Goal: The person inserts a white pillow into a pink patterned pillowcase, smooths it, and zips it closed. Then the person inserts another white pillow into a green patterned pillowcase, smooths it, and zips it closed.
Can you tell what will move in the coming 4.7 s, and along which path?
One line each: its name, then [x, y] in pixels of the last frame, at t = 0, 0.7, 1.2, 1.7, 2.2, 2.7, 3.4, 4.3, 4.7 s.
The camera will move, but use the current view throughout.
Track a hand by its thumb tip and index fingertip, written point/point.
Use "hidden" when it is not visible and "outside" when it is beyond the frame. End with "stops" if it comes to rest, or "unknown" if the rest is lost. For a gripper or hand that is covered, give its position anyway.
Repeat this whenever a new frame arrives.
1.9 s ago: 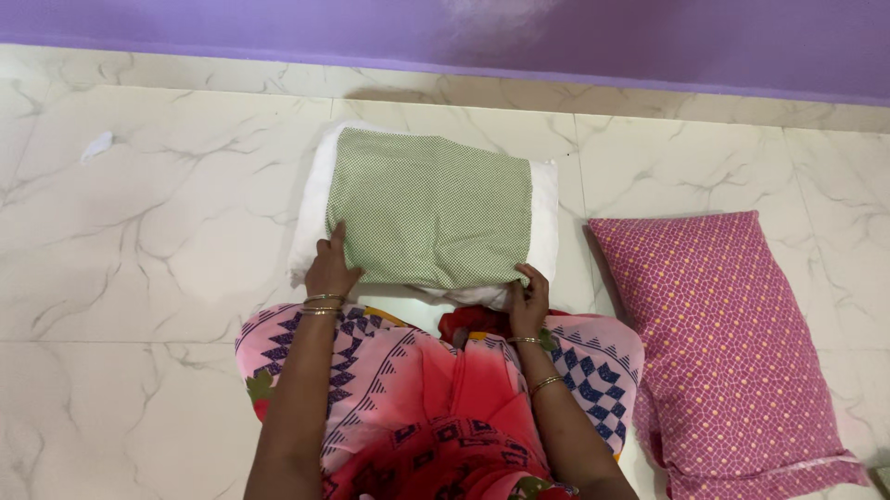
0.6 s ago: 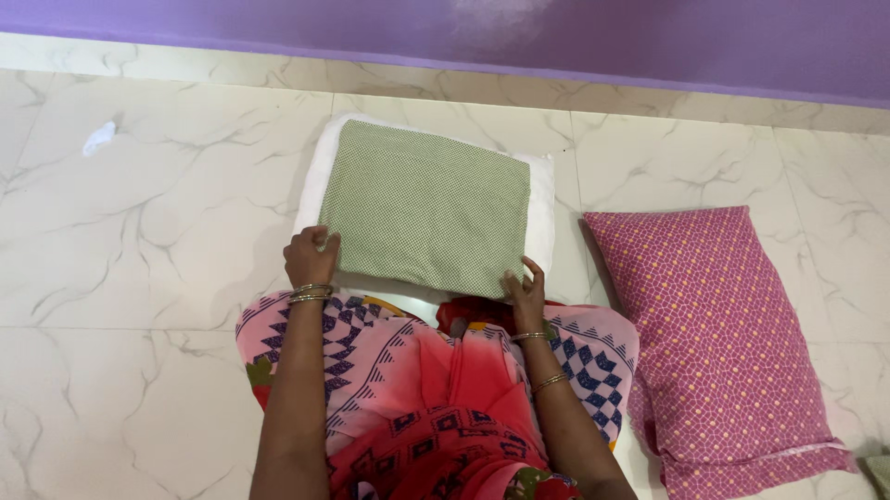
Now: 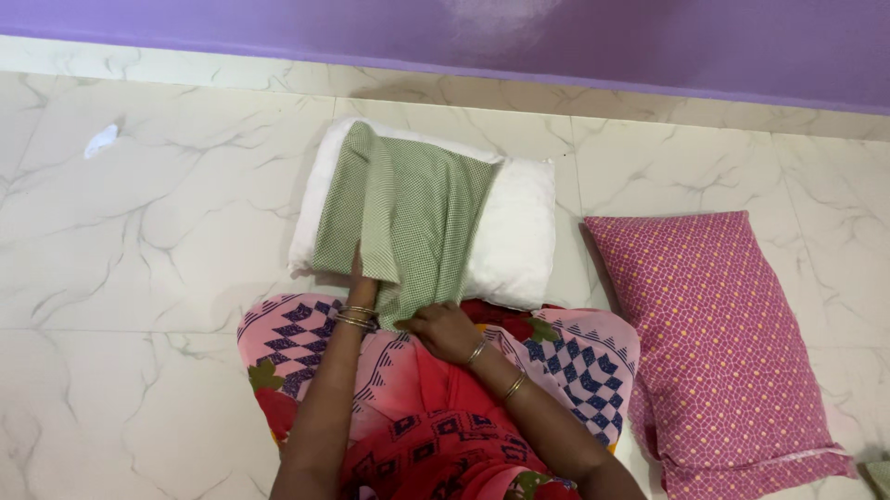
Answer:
green checked pillowcase: [407, 219] [400, 220] [443, 250] [447, 191] [422, 211] [424, 210] [423, 206] [556, 328] [607, 347]
left hand: [377, 241]/[378, 231] [351, 252]/[364, 244] [295, 271]/[295, 239] [270, 174]/[266, 150] [296, 252]/[303, 244] [347, 248]/[329, 239] [341, 241]/[320, 247] [422, 266]/[466, 272] [488, 332]/[486, 250]
right hand: [416, 332]/[400, 324] [465, 263]/[466, 242] [605, 258]/[630, 209] [661, 215]/[675, 161] [530, 288]/[528, 282] [517, 291]/[517, 280] [478, 310]/[474, 301] [613, 381]/[624, 306] [665, 330]/[697, 237]

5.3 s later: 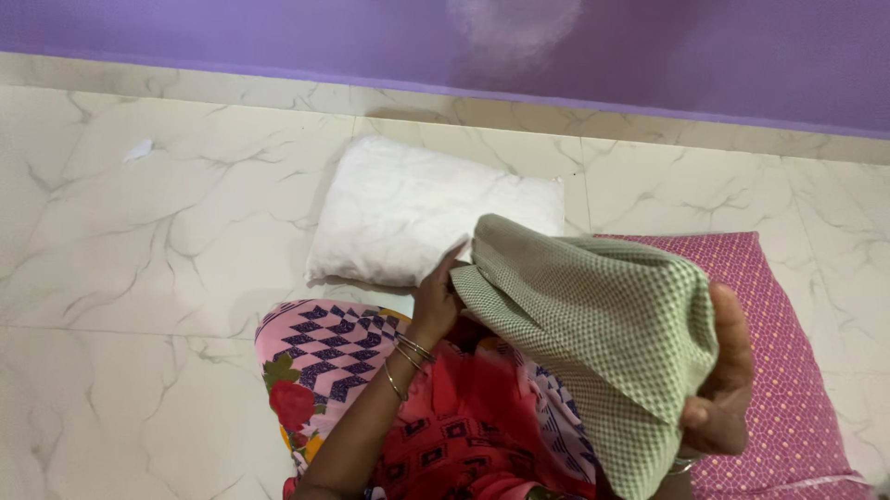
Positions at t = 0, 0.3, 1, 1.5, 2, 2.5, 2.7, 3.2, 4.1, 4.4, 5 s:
green checked pillowcase: [605, 326] [606, 328] [369, 217] [392, 200] [386, 199] [380, 212] [377, 219] [390, 224] [391, 237] [399, 254] [425, 265]
left hand: [474, 282]/[467, 240] [385, 255]/[415, 248] [408, 343]/[399, 333] [450, 254]/[445, 244] [444, 242]/[445, 236] [445, 274]/[430, 254] [375, 275]/[377, 252] [351, 272]/[356, 247] [373, 277]/[375, 257] [393, 293]/[388, 269] [415, 282]/[410, 263]
right hand: [691, 398]/[717, 288] [615, 248]/[648, 177] [544, 223]/[553, 195] [514, 286]/[521, 270] [481, 263]/[505, 229] [467, 240]/[471, 209] [459, 271]/[455, 239] [499, 259]/[481, 239] [450, 284]/[451, 247] [463, 282]/[462, 255] [513, 256]/[506, 234]

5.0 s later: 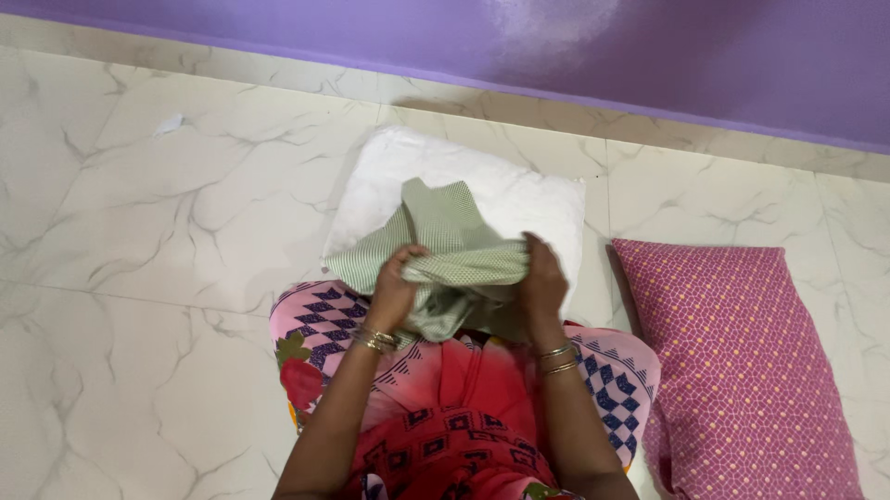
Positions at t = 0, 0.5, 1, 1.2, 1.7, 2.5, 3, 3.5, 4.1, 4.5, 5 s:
green checked pillowcase: [442, 260] [470, 285] [474, 277] [450, 273] [458, 277] [471, 293] [481, 298] [453, 287] [476, 288] [486, 284] [565, 398]
white pillow: [487, 201] [487, 201] [487, 201] [487, 201] [487, 201] [487, 201] [487, 201] [487, 201] [487, 201] [456, 204] [547, 316]
left hand: [431, 276]/[428, 256] [393, 276]/[397, 249] [388, 284]/[399, 262] [377, 267]/[376, 240] [393, 256]/[390, 244] [419, 274]/[420, 260] [403, 304]/[406, 293] [386, 280]/[386, 265] [403, 276]/[401, 261] [411, 263]/[402, 228] [508, 341]/[520, 322]
right hand: [533, 256]/[527, 233] [554, 294]/[547, 271] [535, 270]/[546, 255] [520, 292]/[524, 260] [536, 291]/[541, 264] [534, 293]/[547, 270] [546, 277]/[554, 270] [529, 275]/[537, 272] [550, 283]/[576, 271] [559, 284]/[591, 260] [642, 397]/[624, 364]

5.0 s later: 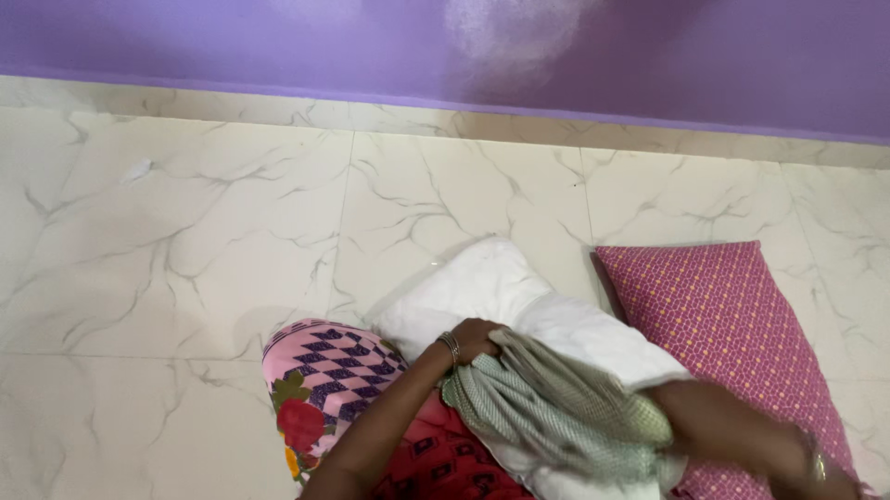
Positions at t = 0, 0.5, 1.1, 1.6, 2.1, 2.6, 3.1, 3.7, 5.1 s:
green checked pillowcase: [559, 410] [395, 218] [411, 243] [437, 224] [457, 243] [428, 272] [416, 291] [406, 295] [409, 286]
white pillow: [535, 333] [496, 337] [496, 337] [497, 330] [516, 358] [517, 373] [529, 383] [532, 374] [541, 381]
left hand: [499, 355]/[509, 335] [326, 249]/[316, 238] [365, 289]/[371, 266] [369, 269]/[364, 260] [386, 296]/[378, 281] [399, 351]/[380, 330] [433, 340]/[402, 305] [449, 318]/[449, 298] [488, 291]/[488, 282]
right hand: [634, 410]/[614, 376] [464, 184]/[460, 191] [467, 219]/[462, 204] [503, 220]/[496, 207] [526, 245]/[523, 225] [497, 259]/[499, 233] [451, 283]/[458, 255] [485, 292]/[490, 262] [453, 314]/[450, 303]

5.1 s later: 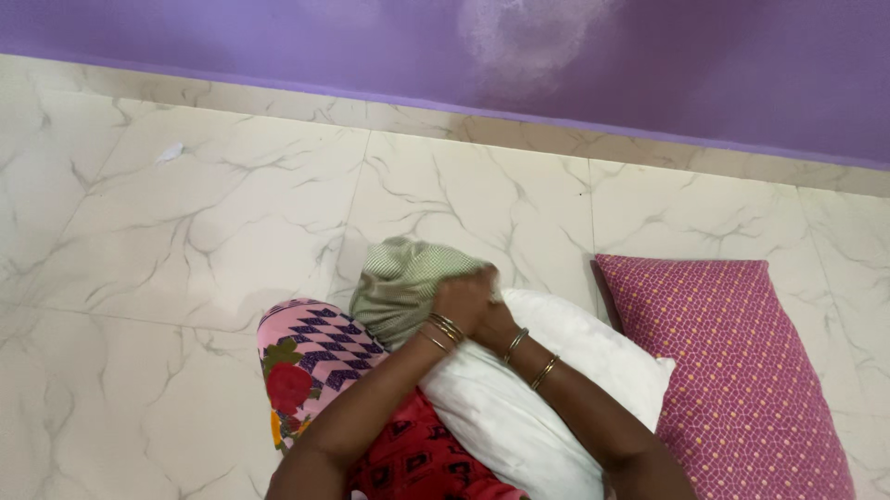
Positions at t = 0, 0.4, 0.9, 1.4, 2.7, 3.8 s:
green checked pillowcase: [410, 282] [435, 279] [451, 265] [453, 259] [423, 261] [417, 287]
left hand: [485, 289]/[486, 280] [494, 327]/[500, 310] [391, 319]/[387, 300] [404, 307]/[407, 286] [463, 332]/[453, 323] [444, 362]/[444, 331]
right hand: [452, 313]/[450, 302] [431, 281]/[431, 266] [454, 274]/[457, 256] [445, 318]/[449, 319] [482, 278]/[495, 263] [523, 257]/[534, 253]

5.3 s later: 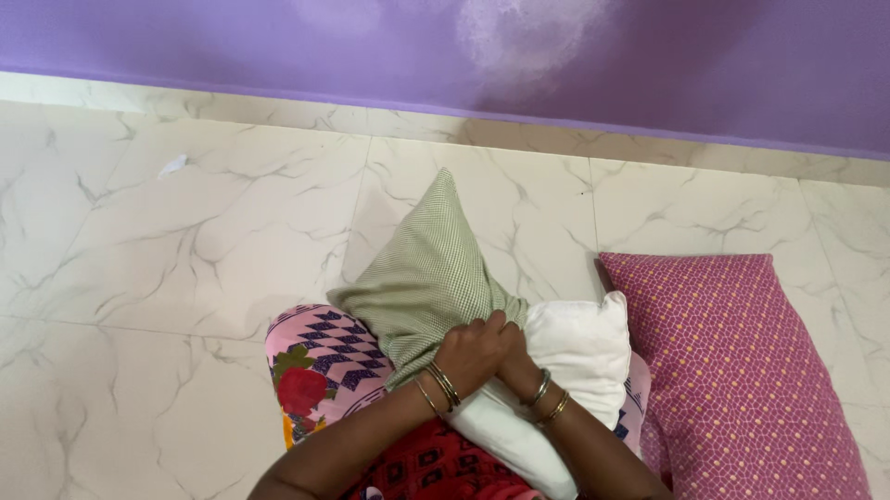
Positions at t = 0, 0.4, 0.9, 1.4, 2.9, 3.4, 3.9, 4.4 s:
green checked pillowcase: [428, 282] [454, 275] [447, 271] [453, 241] [408, 249] [417, 267] [458, 275] [452, 276]
white pillow: [556, 375] [525, 383] [553, 364] [543, 347] [466, 335] [462, 405] [487, 389] [461, 397]
left hand: [496, 335]/[497, 331] [415, 333]/[419, 313] [454, 339]/[459, 319] [432, 308]/[423, 294] [445, 285]/[443, 245] [521, 323]/[522, 311] [462, 354]/[449, 322] [442, 355]/[442, 343]
right hand: [468, 346]/[472, 335] [504, 293]/[506, 274] [451, 380]/[471, 344] [513, 287]/[514, 267] [450, 347]/[455, 323] [459, 378]/[455, 364] [552, 345]/[558, 333] [462, 420]/[453, 370]

